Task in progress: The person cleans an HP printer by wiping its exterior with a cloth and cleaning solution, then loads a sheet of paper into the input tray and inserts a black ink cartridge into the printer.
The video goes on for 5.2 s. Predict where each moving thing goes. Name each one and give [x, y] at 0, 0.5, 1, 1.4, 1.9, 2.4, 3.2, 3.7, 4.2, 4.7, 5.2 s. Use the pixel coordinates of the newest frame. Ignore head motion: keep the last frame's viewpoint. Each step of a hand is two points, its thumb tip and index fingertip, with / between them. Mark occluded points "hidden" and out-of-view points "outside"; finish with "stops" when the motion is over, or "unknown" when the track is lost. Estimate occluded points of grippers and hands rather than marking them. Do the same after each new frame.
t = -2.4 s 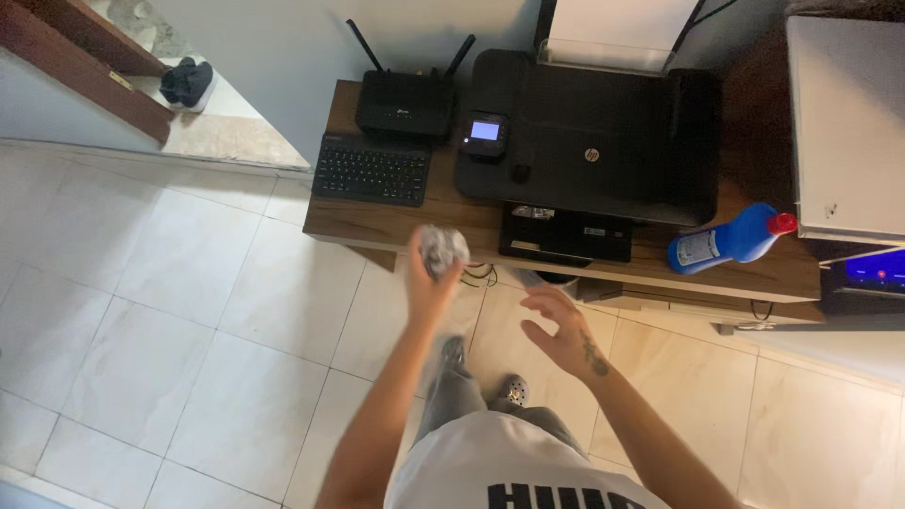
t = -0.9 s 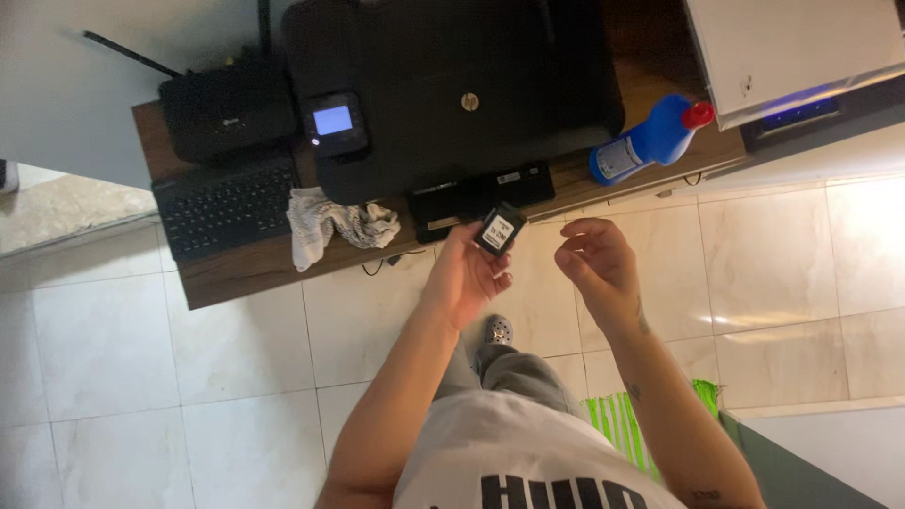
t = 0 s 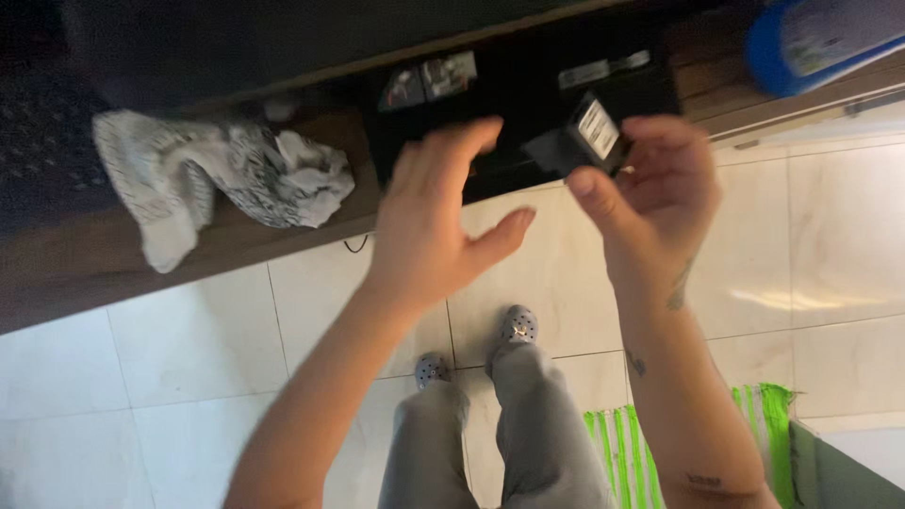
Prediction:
black ink cartridge: [591, 136] [561, 153] [559, 157] hidden hidden hidden hidden hidden hidden hidden hidden
left hand: [524, 210]/[493, 132] [435, 183]/[408, 154] [393, 199]/[378, 192] [429, 114]/[406, 71] outside outside outside outside outside outside [444, 71]/[432, 51]
right hand: [579, 186]/[629, 140] [539, 198]/[614, 165] [558, 185]/[599, 165] [524, 87]/[534, 69] outside outside unknown

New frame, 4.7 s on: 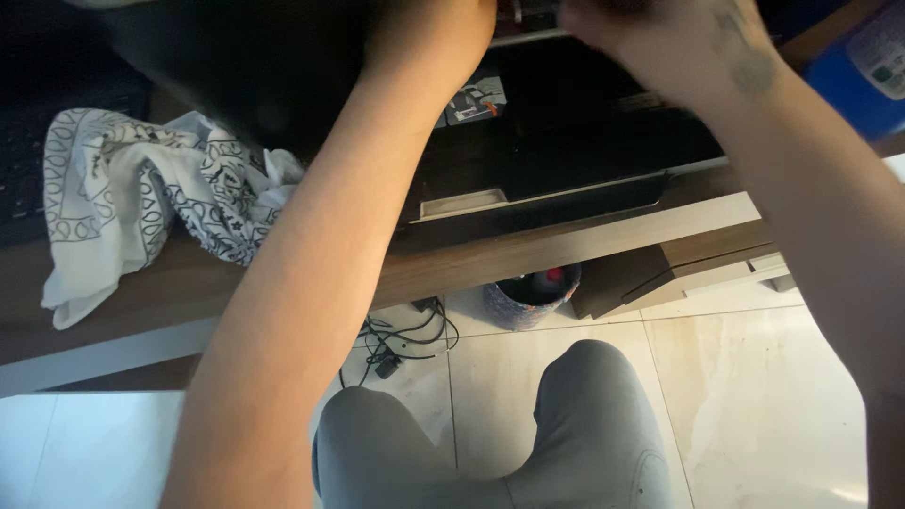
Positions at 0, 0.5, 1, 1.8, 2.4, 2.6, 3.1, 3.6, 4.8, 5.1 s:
black printer cartridge access door: [559, 96] [559, 96] [538, 88] [548, 27] [551, 15] [546, 17] [545, 24] outside stops
left hand: outside [498, 41]/[485, 33] [509, 115]/[498, 106] [450, 44]/outside [440, 52]/[468, 1] [438, 51]/[462, 1] [427, 91]/[445, 27] [444, 134]/[464, 62] [470, 246]/[449, 156] [476, 200]/[459, 148]
right hand: [585, 29]/[599, 16] [672, 135]/[681, 127] [558, 110]/[555, 93] [641, 20]/[638, 9] [613, 70]/outside [587, 91]/outside [603, 130]/[620, 34] [606, 165]/[603, 58] [581, 208]/[579, 124] [650, 60]/outside

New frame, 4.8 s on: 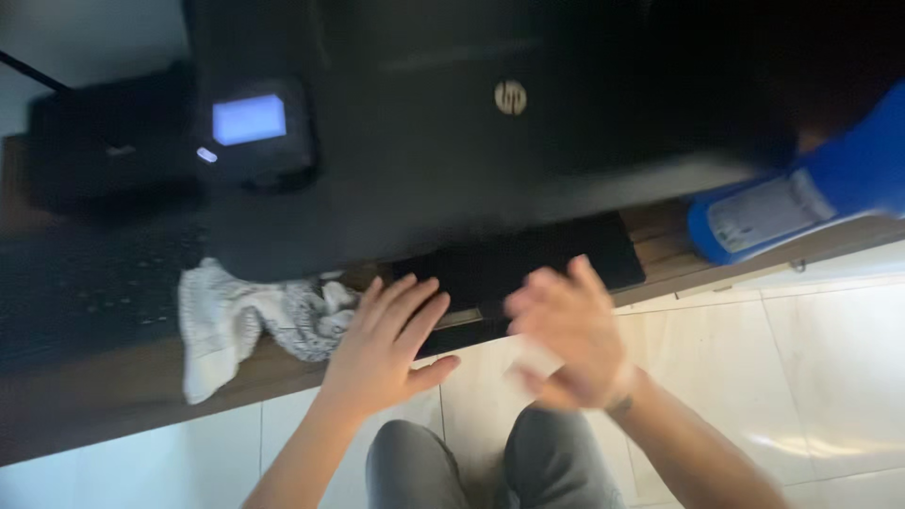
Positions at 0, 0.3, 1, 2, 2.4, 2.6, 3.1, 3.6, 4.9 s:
white patterned cloth: [254, 318] [254, 318] [254, 318] [254, 318] [254, 318] [254, 318] [254, 318] [240, 279] [221, 283]
left hand: [453, 359]/[440, 297] [459, 354]/[449, 320] [397, 373]/[412, 347] outside [490, 505]/[494, 341] outside/[636, 395] outside [312, 298]/[259, 272] [315, 178]/[229, 71]
right hand: [526, 352]/[527, 312] [579, 259]/[662, 172] [814, 208]/[615, 181] [657, 459]/[550, 487] unknown

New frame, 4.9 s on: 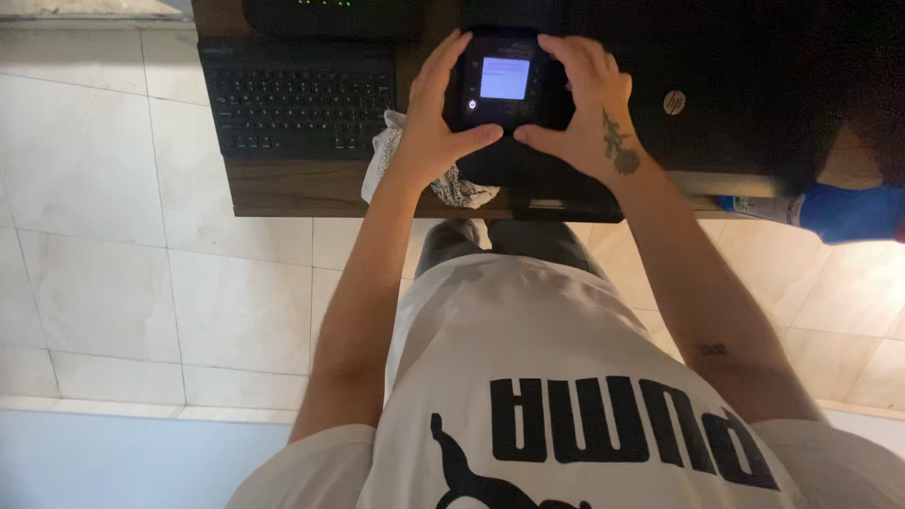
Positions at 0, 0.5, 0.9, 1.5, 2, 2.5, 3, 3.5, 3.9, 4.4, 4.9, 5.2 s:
left hand: [501, 135]/[467, 38] [488, 128]/[466, 37] [487, 124]/[466, 32] [485, 126]/[460, 36] [483, 129]/[458, 38] [483, 134]/[456, 42] [482, 135]/[452, 43] [480, 132]/[449, 52] [479, 130]/[452, 62] [480, 132]/[447, 70] stops
right hand: [523, 137]/[546, 41] [523, 134]/[542, 35] [524, 121]/[541, 35] [535, 86]/[537, 33] [542, 85]/[536, 39] [532, 94]/[536, 42] [528, 96]/[533, 41] [527, 97]/[537, 37] [528, 101]/[538, 42] [528, 92]/[538, 34] [520, 90]/[528, 36] [521, 92]/[528, 41]

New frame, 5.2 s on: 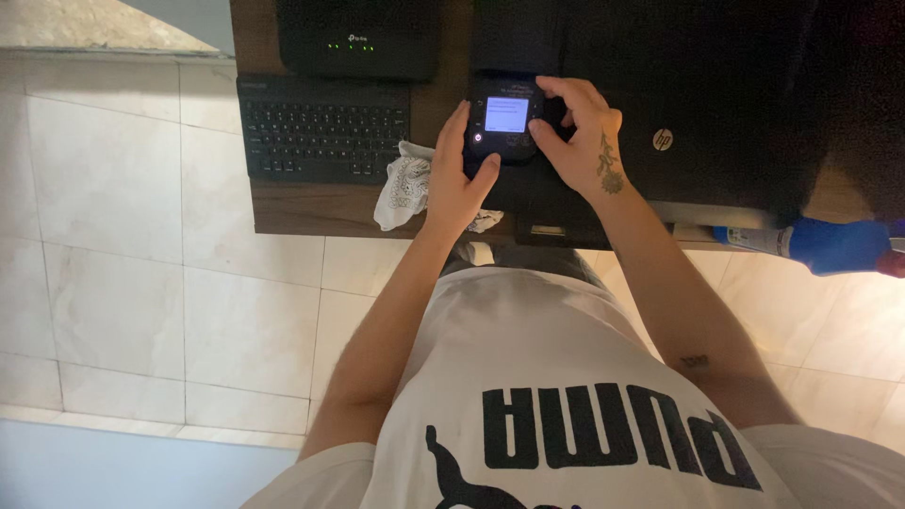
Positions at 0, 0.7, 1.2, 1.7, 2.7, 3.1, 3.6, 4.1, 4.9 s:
left hand: [493, 158]/[465, 103] [493, 155]/[464, 102] [491, 156]/[466, 104] [467, 108]/[473, 86] [480, 123]/[463, 74] [510, 161]/[463, 84] [517, 160]/[461, 84] [504, 151]/[450, 88] [506, 161]/[464, 98]
right hand: [534, 123]/[542, 80] [535, 121]/[540, 78] [535, 122]/[539, 80] [533, 123]/[538, 83] [527, 125]/[542, 79] [522, 157]/[537, 77] [519, 161]/[533, 83] [522, 164]/[532, 92] [523, 173]/[535, 110]

